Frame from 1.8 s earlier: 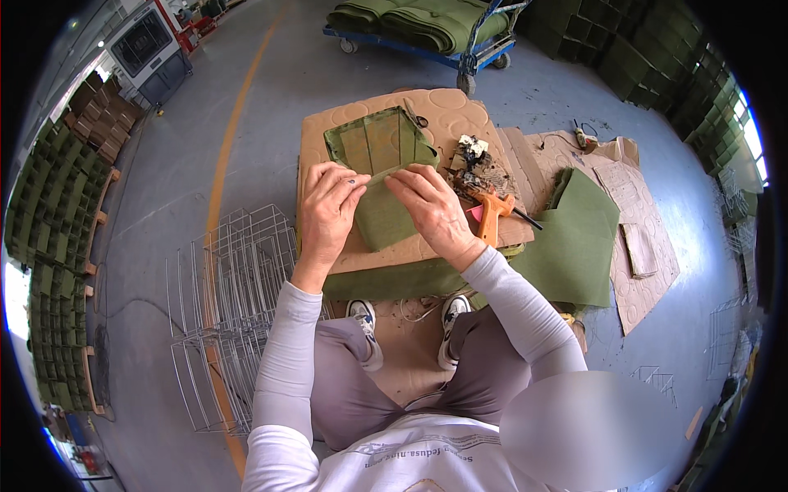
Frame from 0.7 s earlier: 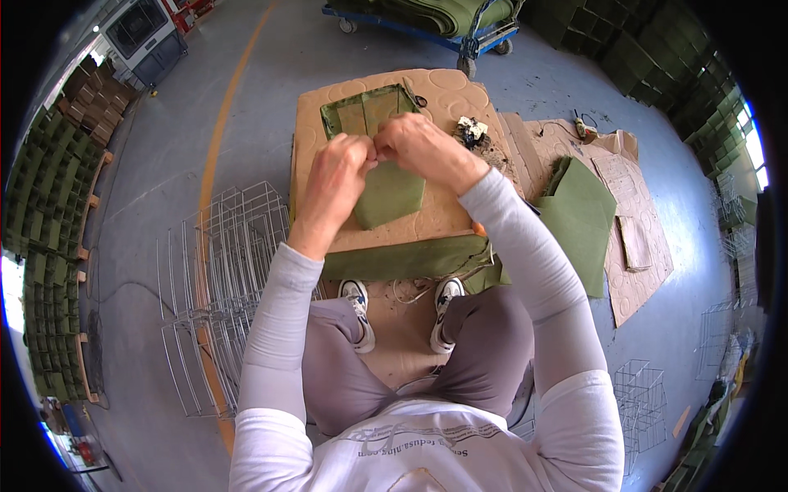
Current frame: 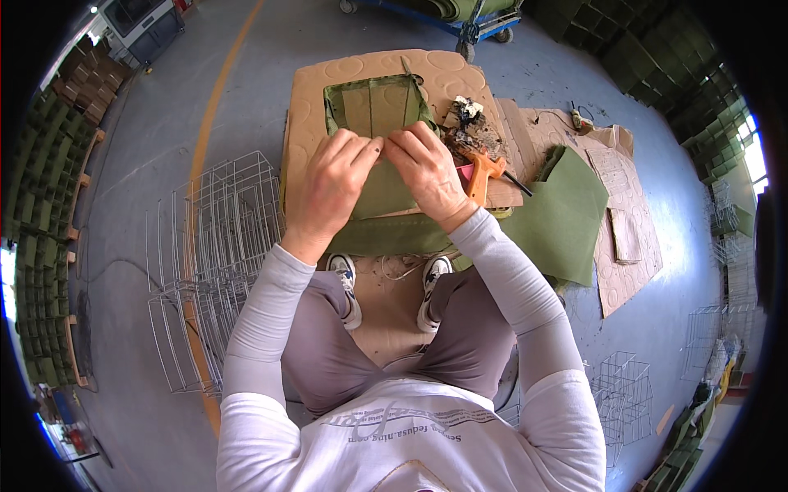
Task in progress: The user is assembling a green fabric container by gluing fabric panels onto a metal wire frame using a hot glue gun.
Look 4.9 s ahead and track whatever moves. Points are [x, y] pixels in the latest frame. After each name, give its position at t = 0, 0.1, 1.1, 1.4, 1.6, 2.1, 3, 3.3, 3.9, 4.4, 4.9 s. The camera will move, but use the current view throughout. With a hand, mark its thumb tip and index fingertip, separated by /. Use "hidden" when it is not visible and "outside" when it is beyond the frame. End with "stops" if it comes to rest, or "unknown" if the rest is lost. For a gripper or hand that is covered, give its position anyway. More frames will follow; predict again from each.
green fabric-covered wire container: [377, 141] [372, 142] [379, 146] [376, 142] [376, 145] [362, 143] [361, 146] [366, 146] [367, 145] [369, 148] [369, 141]
left hand: [370, 157]/[376, 138] [364, 152]/[375, 125] [384, 169]/[394, 147] [386, 166]/[394, 148] [380, 160]/[383, 150] [381, 175]/[389, 159] [394, 162]/[389, 160] [387, 157]/[382, 152] [390, 163]/[389, 154] [372, 165]/[370, 152] [385, 154]/[381, 153]
right hand: [396, 166]/[387, 145] [392, 163]/[386, 151] [443, 170]/[435, 150] [450, 164]/[436, 141] [445, 169]/[430, 147] [420, 172]/[416, 151] [421, 191]/[406, 168] [423, 181]/[409, 159] [425, 191]/[407, 162] [411, 169]/[400, 157] [416, 164]/[404, 134]

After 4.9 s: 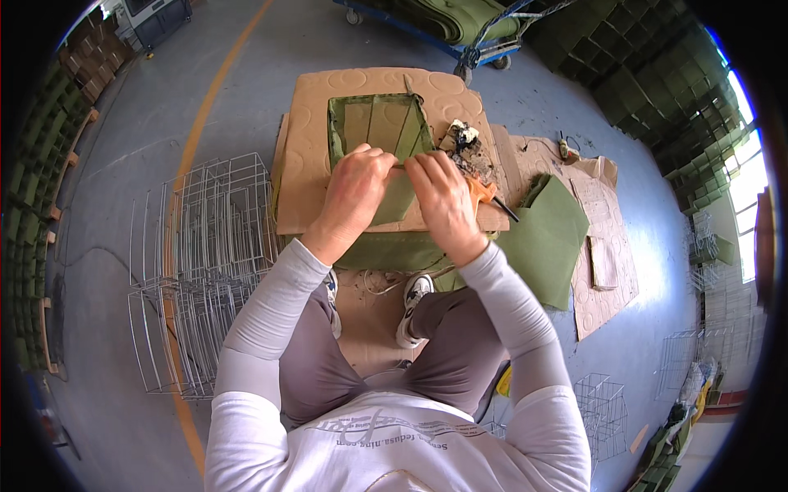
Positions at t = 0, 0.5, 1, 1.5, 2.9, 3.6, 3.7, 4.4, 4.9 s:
left hand: [392, 169]/[388, 168] [395, 168]/[386, 164] [341, 140]/[345, 129] [371, 171]/[374, 155] [358, 144]/[360, 134] [406, 176]/[409, 158] [407, 171]/[413, 150] [390, 174]/[409, 148] [383, 180]/[406, 150]
right hand: [422, 182]/[415, 152] [426, 136]/[418, 119] [425, 169]/[415, 159] [433, 166]/[427, 158] [380, 190]/[384, 175] [422, 186]/[423, 164] [414, 192]/[410, 168] [406, 184]/[409, 176] [410, 184]/[410, 176]

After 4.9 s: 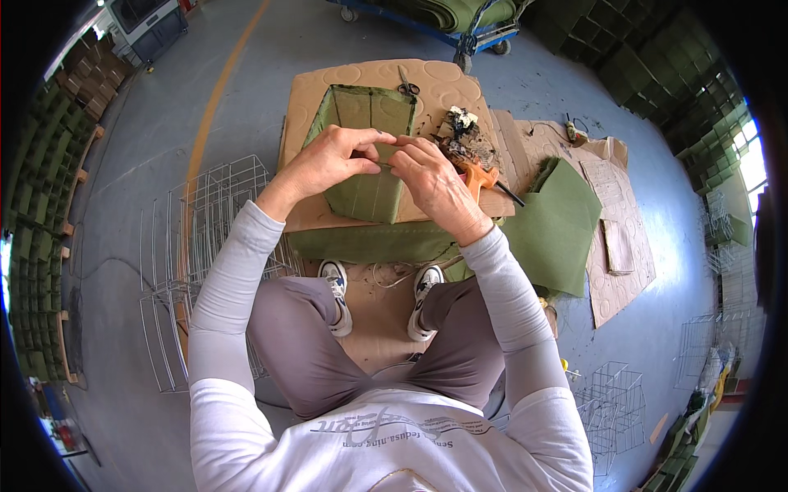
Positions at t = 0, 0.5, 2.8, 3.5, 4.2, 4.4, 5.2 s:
green fabric-covered wire container: [364, 150] [362, 151] [361, 150] [363, 167] [349, 156] [335, 147] [353, 140]
left hand: [372, 171]/[393, 139] [384, 167]/[400, 128] [344, 142]/[350, 123] [329, 128]/[330, 125] [312, 167]/[328, 153] [281, 144]/[301, 132] [332, 158]/[327, 145]
right hand: [398, 173]/[397, 165] [401, 177]/[397, 167] [358, 170]/[367, 168] [358, 190]/[365, 164] [417, 155]/[406, 132] [407, 155]/[393, 133] [378, 149]/[368, 130]

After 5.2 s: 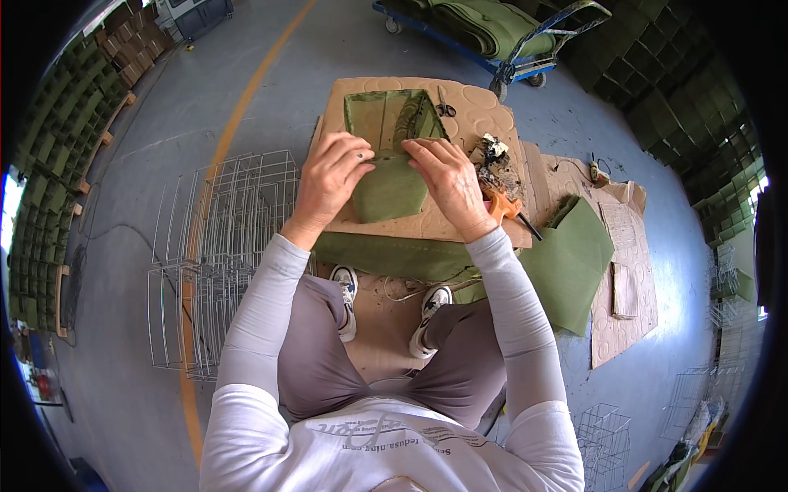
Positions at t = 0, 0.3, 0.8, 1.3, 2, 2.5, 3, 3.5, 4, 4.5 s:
left hand: [368, 166]/[366, 153] [373, 168]/[375, 151] [358, 177]/[371, 139] [354, 170]/[362, 127] [374, 167]/[383, 148] [381, 168]/[389, 144] [380, 158]/[384, 141] [345, 134]/[354, 118] [369, 154]/[375, 133] [385, 173]/[392, 139]
right hand: [414, 165]/[408, 145] [395, 172]/[389, 158] [393, 175]/[384, 155] [376, 172]/[378, 167] [391, 171]/[391, 161] [405, 166]/[404, 155] [414, 158]/[413, 148] [398, 167]/[397, 149] [392, 162]/[400, 160] [398, 180]/[407, 173]

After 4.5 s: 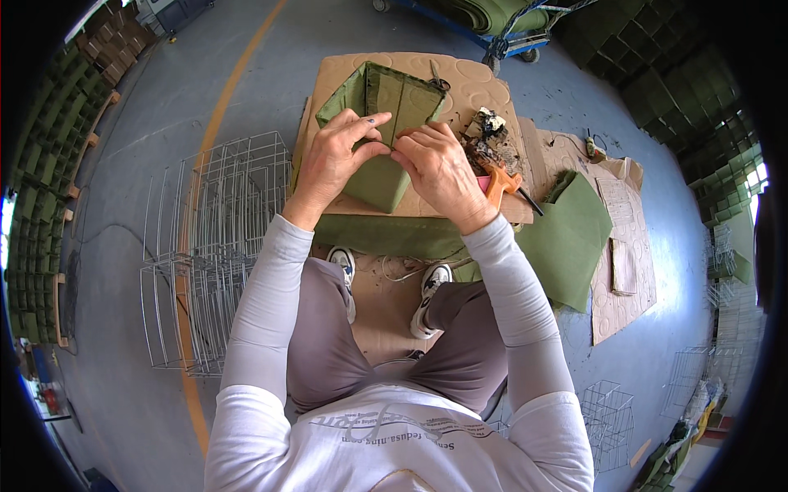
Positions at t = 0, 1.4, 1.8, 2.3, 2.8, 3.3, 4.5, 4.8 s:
green fabric-covered wire container: [380, 133] [381, 141] [374, 149] [390, 130] [391, 163] [396, 181] [401, 180] [402, 178]
left hand: [383, 150]/[389, 113] [374, 138]/[382, 118] [349, 85]/[339, 67] [345, 117]/[335, 113] [345, 183]/[336, 183] [359, 227]/[340, 190] [368, 236]/[347, 186] [370, 235]/[345, 184]
right hand: [397, 156]/[406, 149] [401, 153]/[401, 142] [401, 176]/[399, 168] [446, 166]/[442, 151] [428, 215]/[416, 232] [411, 244]/[406, 251] [418, 239]/[405, 251] [411, 236]/[391, 254]

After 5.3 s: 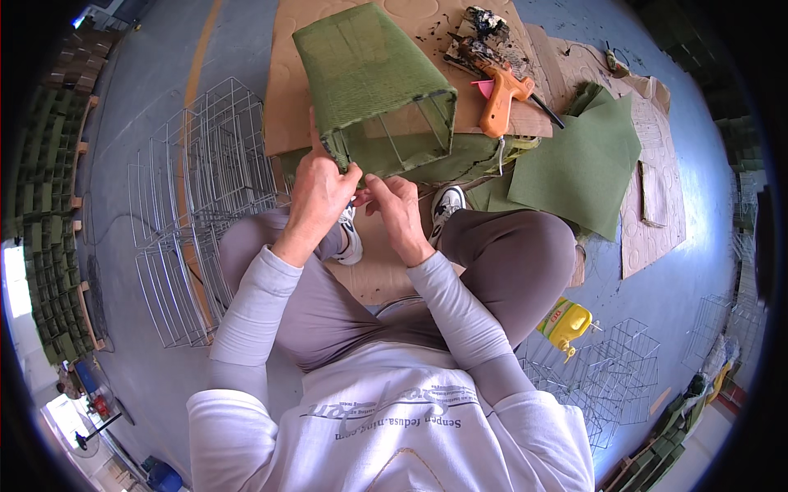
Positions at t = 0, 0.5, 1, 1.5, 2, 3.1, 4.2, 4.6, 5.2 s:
green fabric-covered wire container: [376, 93] [381, 95] [363, 89] [352, 65] [367, 28] [353, 14] [375, 33] [375, 28] [339, 23]
left hand: [351, 161]/[305, 109] [347, 161]/[307, 109] [321, 140]/[298, 104] [311, 78]/[275, 57] [273, 57]/[249, 45] [337, 86]/[346, 42] [365, 107]/[362, 45] [361, 102]/[356, 45] [285, 28]/outside
right hand: [369, 172]/[360, 191] [381, 178]/[356, 198] [364, 183]/[353, 205] [360, 177]/[345, 141] [347, 102]/[344, 94] [379, 77]/[383, 70] [416, 30]/[422, 36] [550, 55]/[532, 63] [406, 42]/[415, 53]

